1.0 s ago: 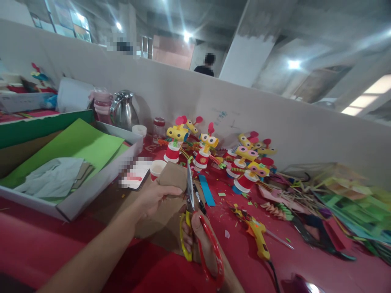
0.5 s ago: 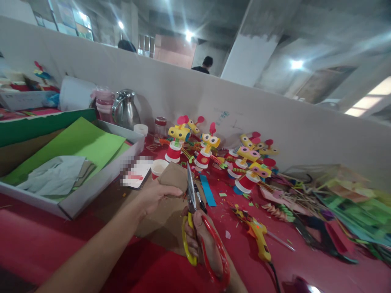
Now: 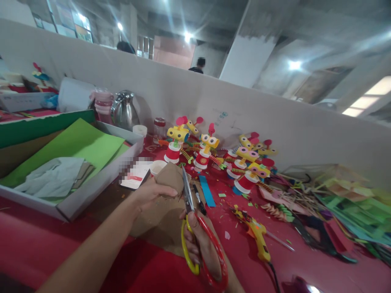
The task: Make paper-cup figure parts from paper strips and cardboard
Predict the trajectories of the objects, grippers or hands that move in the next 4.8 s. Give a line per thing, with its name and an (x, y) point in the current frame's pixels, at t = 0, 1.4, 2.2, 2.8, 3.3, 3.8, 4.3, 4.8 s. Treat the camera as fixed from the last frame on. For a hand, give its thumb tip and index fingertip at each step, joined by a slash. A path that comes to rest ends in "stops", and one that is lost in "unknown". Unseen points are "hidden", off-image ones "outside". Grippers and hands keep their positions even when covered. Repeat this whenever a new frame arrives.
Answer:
brown cardboard disc: (169, 179) (175, 181) (174, 180) (171, 181) (169, 182) (172, 182) (173, 187) (171, 186)
left hand: (177, 194)/(177, 183) (187, 187)/(184, 179) (185, 188)/(183, 183) (182, 189)/(182, 183) (178, 190)/(178, 180) (182, 182)/(179, 178) (184, 188)/(181, 180) (181, 189)/(180, 183)
right hand: (190, 212)/(181, 219) (194, 211)/(186, 224) (196, 212)/(185, 220) (196, 212)/(182, 219) (192, 213)/(183, 221) (198, 212)/(183, 217) (201, 213)/(185, 220) (197, 212)/(183, 218)

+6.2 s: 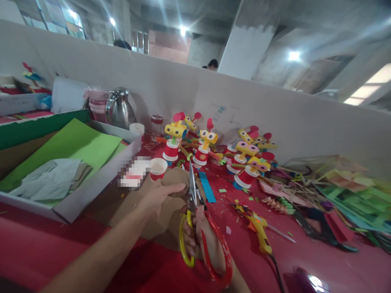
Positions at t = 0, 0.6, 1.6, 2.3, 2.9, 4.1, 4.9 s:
right hand: (202, 207)/(188, 225) (198, 206)/(184, 215) (195, 208)/(183, 214) (200, 208)/(185, 216) (196, 209)/(186, 218) (198, 207)/(190, 223) (201, 206)/(188, 213)

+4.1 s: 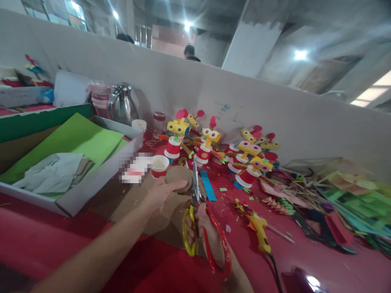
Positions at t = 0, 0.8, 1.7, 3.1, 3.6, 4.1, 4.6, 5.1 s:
red and yellow scissors: (198, 209) (199, 209) (198, 210) (212, 204) (218, 204) (223, 213) (222, 232) (224, 239)
brown cardboard disc: (178, 179) (178, 178) (172, 176) (174, 176) (149, 200) (98, 247) (184, 201) (180, 202)
left hand: (188, 181)/(187, 177) (187, 181)/(186, 175) (179, 182)/(180, 176) (180, 178)/(176, 174) unknown
right hand: (199, 205)/(190, 219) (203, 204)/(189, 210) (198, 206)/(187, 214) (206, 198)/(208, 204) (210, 196)/(213, 202) (223, 217)/(226, 215) (222, 239)/(226, 235) (188, 197)/(185, 199)

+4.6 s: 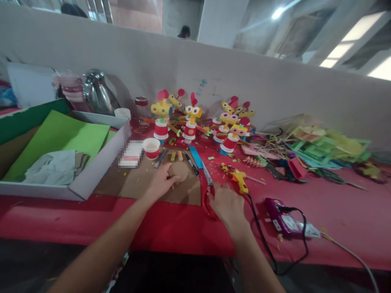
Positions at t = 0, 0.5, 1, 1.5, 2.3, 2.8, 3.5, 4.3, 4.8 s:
brown cardboard disc: (178, 171) (175, 172) (176, 178) (178, 175) (174, 180) (174, 181) (176, 180) (176, 180) (177, 185)
yellow hot glue gun: (239, 177) (239, 177) (239, 177) (239, 177) (239, 176) (240, 174) (218, 186) (219, 188) (238, 170)
left hand: (181, 176)/(177, 167) (174, 173)/(174, 160) (172, 176)/(173, 169) (179, 181)/(174, 160) (182, 188)/(176, 171) (180, 189)/(175, 172) (181, 187)/(178, 169) (182, 191)/(177, 173) (175, 190)/(177, 175)
right hand: (211, 191)/(215, 188) (181, 168)/(179, 170) (183, 169)/(186, 179) (187, 167)/(187, 175) (237, 181)/(242, 178) (235, 177)/(235, 181) (204, 189)/(210, 187) (205, 191)/(210, 193) (227, 174)/(232, 175)

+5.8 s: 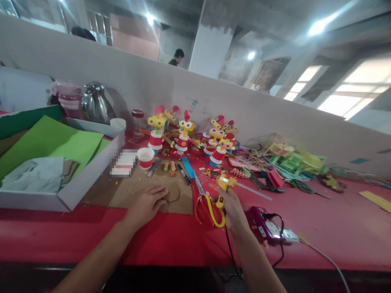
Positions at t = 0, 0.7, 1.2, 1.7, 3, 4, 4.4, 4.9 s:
yellow hot glue gun: (224, 185) (192, 183) (199, 174) (195, 168) (191, 174) (191, 173) (195, 175) (220, 174)
left hand: (165, 198)/(170, 190) (159, 214)/(166, 211) (197, 244)/(185, 237) (184, 234)/(182, 231) (180, 210)/(179, 196) (181, 212)/(180, 198) (182, 213)/(179, 198) (177, 199)/(175, 187)
right hand: (217, 184)/(220, 189) (191, 184)/(192, 193) (196, 179)/(199, 188) (194, 176)/(194, 186) (195, 184)/(197, 196) (194, 183)/(195, 194) (196, 185)/(197, 196) (216, 183)/(224, 187)

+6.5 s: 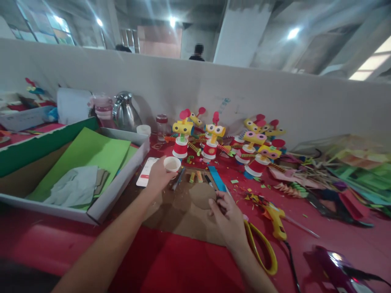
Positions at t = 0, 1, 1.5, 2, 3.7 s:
brown cardboard disc: (202, 195) (197, 202) (197, 206) (169, 170) (169, 160)
red and white paper cup: (172, 167) (195, 208) (196, 211) (168, 176) (169, 166)
left hand: (175, 173)/(168, 156) (200, 217)/(197, 184) (199, 217)/(203, 195) (174, 178)/(170, 162) unknown
right hand: (210, 199)/(212, 195) (204, 195)/(202, 188) (204, 195)/(200, 189) (210, 191)/(207, 185) (189, 212)/(182, 212)

